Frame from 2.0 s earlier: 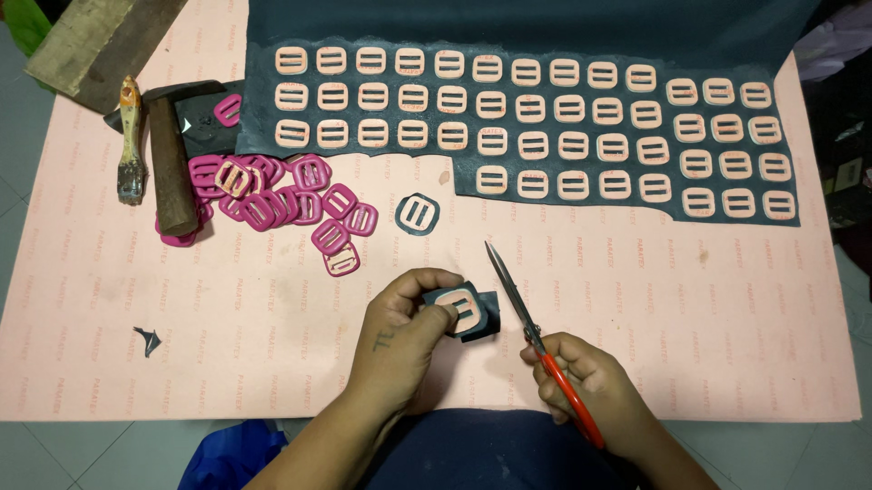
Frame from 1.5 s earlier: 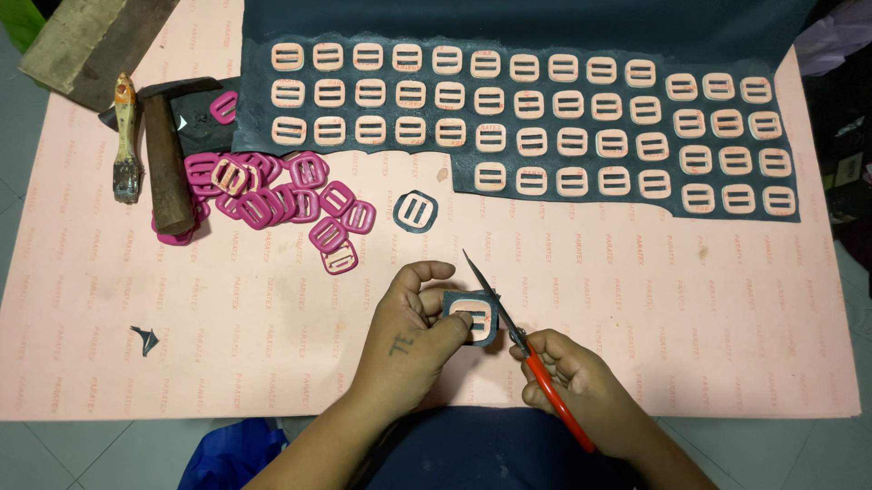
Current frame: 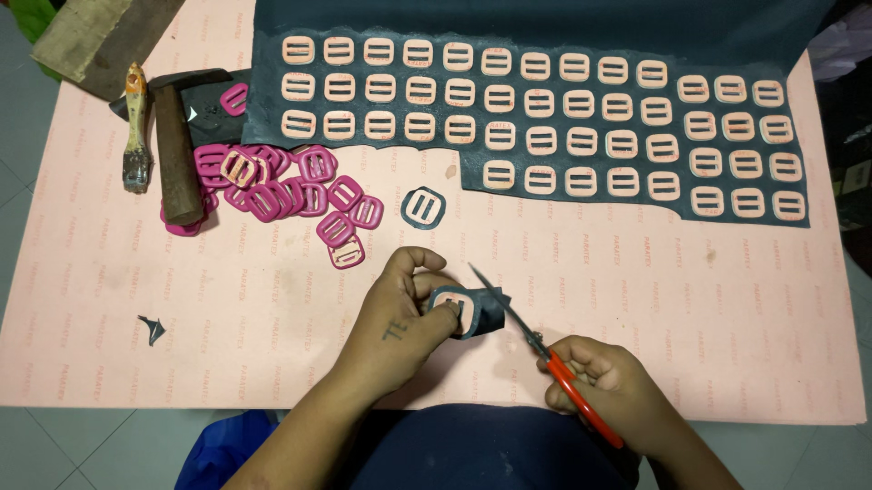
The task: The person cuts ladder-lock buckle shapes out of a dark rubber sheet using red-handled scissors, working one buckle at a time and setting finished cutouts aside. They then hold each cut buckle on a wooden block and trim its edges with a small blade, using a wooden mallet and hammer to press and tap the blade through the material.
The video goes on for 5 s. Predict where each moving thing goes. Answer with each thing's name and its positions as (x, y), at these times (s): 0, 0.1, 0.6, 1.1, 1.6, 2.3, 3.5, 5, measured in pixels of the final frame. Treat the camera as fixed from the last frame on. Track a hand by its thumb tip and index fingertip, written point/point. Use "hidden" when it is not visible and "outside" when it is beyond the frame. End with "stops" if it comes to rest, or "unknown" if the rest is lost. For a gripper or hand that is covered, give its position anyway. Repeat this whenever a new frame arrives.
red-handled scissors: (542, 351) (559, 334) (562, 322) (562, 318) (563, 303) (588, 287) (532, 334) (536, 335)
pale pink buckle on dark backing: (454, 312) (440, 286) (423, 270) (406, 253) stops
pale pink buckle on dark backing: (488, 312) (483, 311) (483, 311) (490, 311) (503, 345) (517, 328) (471, 280) (480, 314)
left hand: (458, 302)/(446, 262) (444, 286)/(430, 261) (419, 261)/(418, 254) (498, 342)/(499, 281) (497, 330)/(503, 295) (517, 346)/(511, 319) (476, 279)/(462, 252) (488, 321)/(494, 307)
right hand: (546, 389)/(541, 369) (554, 372)/(549, 357) (560, 357)/(550, 348) (555, 350)/(547, 342) (545, 346)/(541, 317) (538, 339)/(545, 303) (530, 362)/(517, 350) (533, 366)/(524, 352)

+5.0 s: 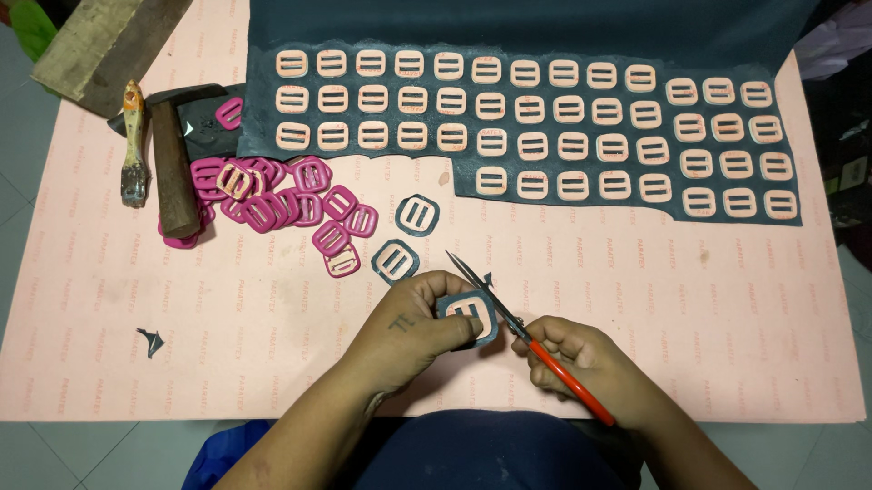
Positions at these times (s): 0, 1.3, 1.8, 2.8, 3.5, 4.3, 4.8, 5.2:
red-handled scissors: (526, 338) (523, 333) (528, 336) (518, 336) (507, 274) (374, 197) (347, 205) (347, 205)
pale pink buckle on dark backing: (467, 318) (472, 304) (457, 291) (464, 310) (430, 308) (388, 320) (365, 301) (533, 254)
left hand: (475, 325)/(482, 311) (467, 308)/(469, 274) (449, 291)/(448, 269) (460, 308)/(450, 271) (426, 307)/(413, 267) (381, 324)/(372, 302) (364, 306)/(357, 295) (341, 257)/(350, 241)
right hand: (523, 369)/(515, 355) (519, 359)/(511, 347) (526, 366)/(522, 359) (512, 373)/(505, 350) (507, 319)/(528, 295) (389, 196)/(374, 174) (368, 319)/(358, 269) (536, 257)/(539, 238)

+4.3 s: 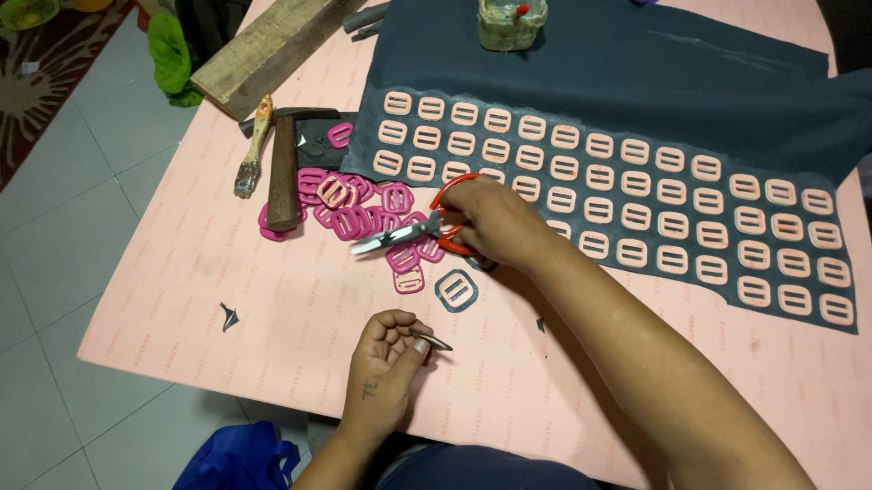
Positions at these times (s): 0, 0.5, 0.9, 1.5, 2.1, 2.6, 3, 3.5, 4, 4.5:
red-handled scissors: (429, 227) (405, 228) stops
pale pink buckle on dark backing: (431, 340) (418, 317) (575, 306) (598, 313) (589, 315) outside (552, 408) (480, 358) (472, 369) (472, 369)
long wooden block: (283, 34) (283, 34) (283, 34) outside outside (672, 249) (639, 411) (600, 378) stops
wooden-handled hammer: (283, 165) (283, 165) (283, 165) (283, 165) (283, 165) (283, 165) (283, 165) (283, 165) (278, 157) (442, 230)
left hand: (422, 343)/(416, 321) (411, 322)/(405, 311) (402, 274)/(411, 261) (296, 50)/outside (268, 41)/outside (392, 330)/(374, 264) (427, 431)/(432, 358) (389, 314)/(357, 260) (292, 178)/(260, 164) (389, 274)/(413, 259)
right hand: (452, 229)/(444, 207) (417, 334)/(415, 287) (576, 310)/(580, 293) (605, 315)/(617, 301) (593, 317)/(605, 298) outside/(700, 466) (547, 415)/(558, 378) (496, 343)/(502, 321) (515, 350)/(522, 339) (511, 349)/(562, 299)

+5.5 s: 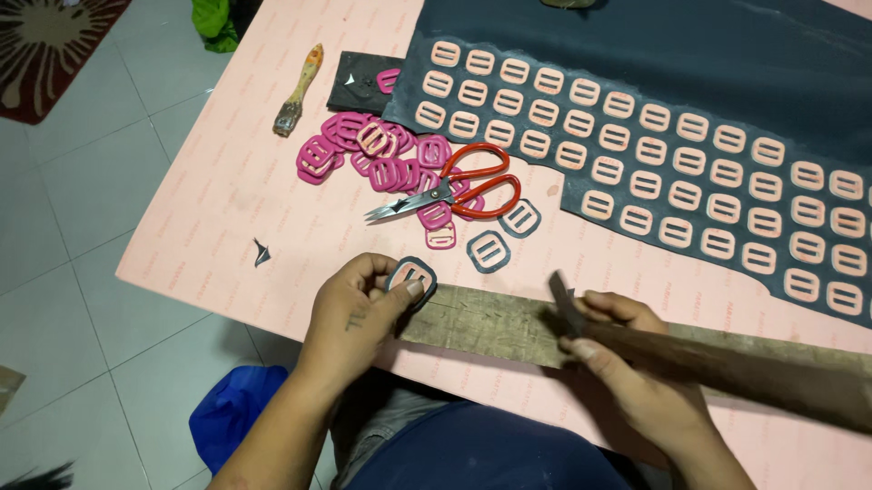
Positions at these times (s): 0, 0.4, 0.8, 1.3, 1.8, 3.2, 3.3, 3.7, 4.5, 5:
pale pink buckle on dark backing: (411, 282) (383, 312) (431, 308) (455, 297) (461, 294) (474, 301) stops
wooden-handled hammer: (695, 363) (579, 260) (671, 274) (643, 296) (562, 284) (490, 236) (495, 230) (505, 222) (497, 218) (512, 218)
left hand: (419, 285)/(413, 282) (378, 298)/(385, 284) (424, 315)/(432, 281) (460, 299)/(461, 285) (454, 289)/(458, 285) (463, 286)/(463, 284) stops
right hand: (584, 344)/(586, 307) (490, 300)/(489, 285) (567, 297)/(564, 286) (557, 335)/(566, 311) (525, 338)/(544, 310) (503, 301)/(514, 255) (505, 299)/(518, 255) (504, 295)/(517, 254) stops

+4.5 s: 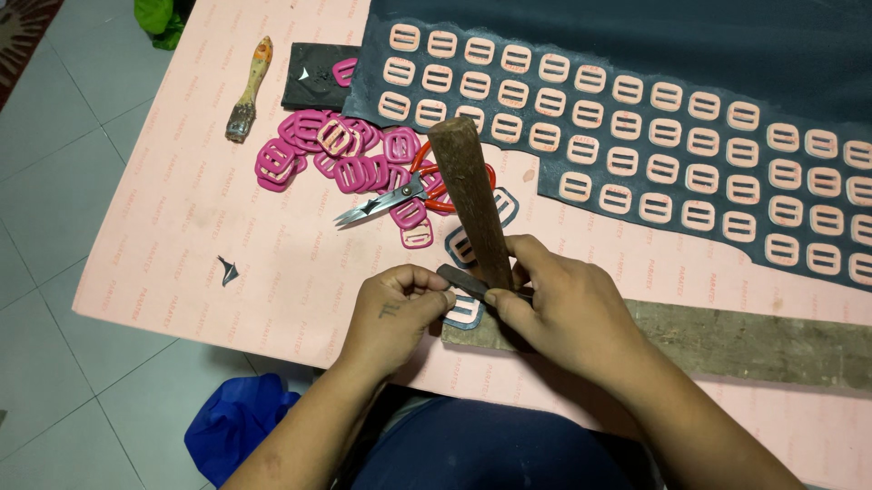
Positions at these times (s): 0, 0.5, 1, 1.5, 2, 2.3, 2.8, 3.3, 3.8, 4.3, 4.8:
wooden-handled hammer: (477, 214) (492, 210) (480, 241) (482, 220) (497, 222) (469, 219) (485, 228) (463, 223) (476, 217) (504, 226) (496, 264)
right hand: (494, 300)/(501, 249) (494, 296)/(502, 252) (497, 307)/(498, 263) (503, 298)/(503, 255) (510, 305)/(510, 256) (495, 294)/(490, 249) (504, 301)/(501, 259) (506, 292)/(493, 245) (500, 293)/(499, 254) (506, 305)/(504, 270) (504, 307)/(506, 283)

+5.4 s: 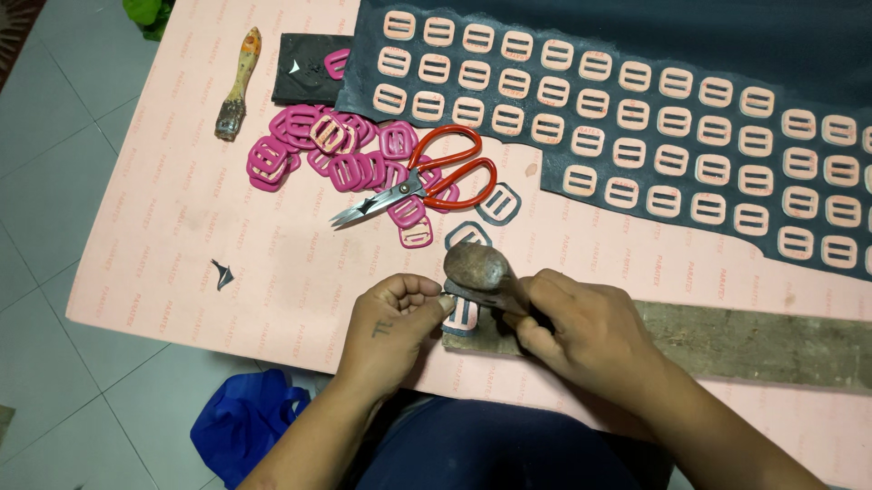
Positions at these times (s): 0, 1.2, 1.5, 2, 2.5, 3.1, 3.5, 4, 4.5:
pale pink buckle on dark backing: (459, 314) (464, 317) (460, 319) (455, 332) (464, 323) (465, 325) (464, 322) stops
wooden-handled hammer: (493, 284) (476, 243) (496, 248) (479, 310) (473, 260) (472, 261) (479, 251) (486, 249) (504, 262)
left hand: (448, 301)/(444, 296) (450, 304)/(452, 307) (447, 306)/(449, 303) (443, 305)/(448, 303) (451, 312)/(448, 316) (450, 315)/(450, 320) (452, 318)/(452, 317) (450, 312)/(452, 315) (448, 310)/(447, 307)
right hand: (514, 324)/(515, 303) (509, 310)/(510, 285) (504, 318)/(506, 290) (515, 336)/(522, 314) (508, 326)/(513, 302) (500, 327)/(507, 305) (503, 325)/(509, 296) (505, 325)/(509, 296) (508, 333)/(513, 304)

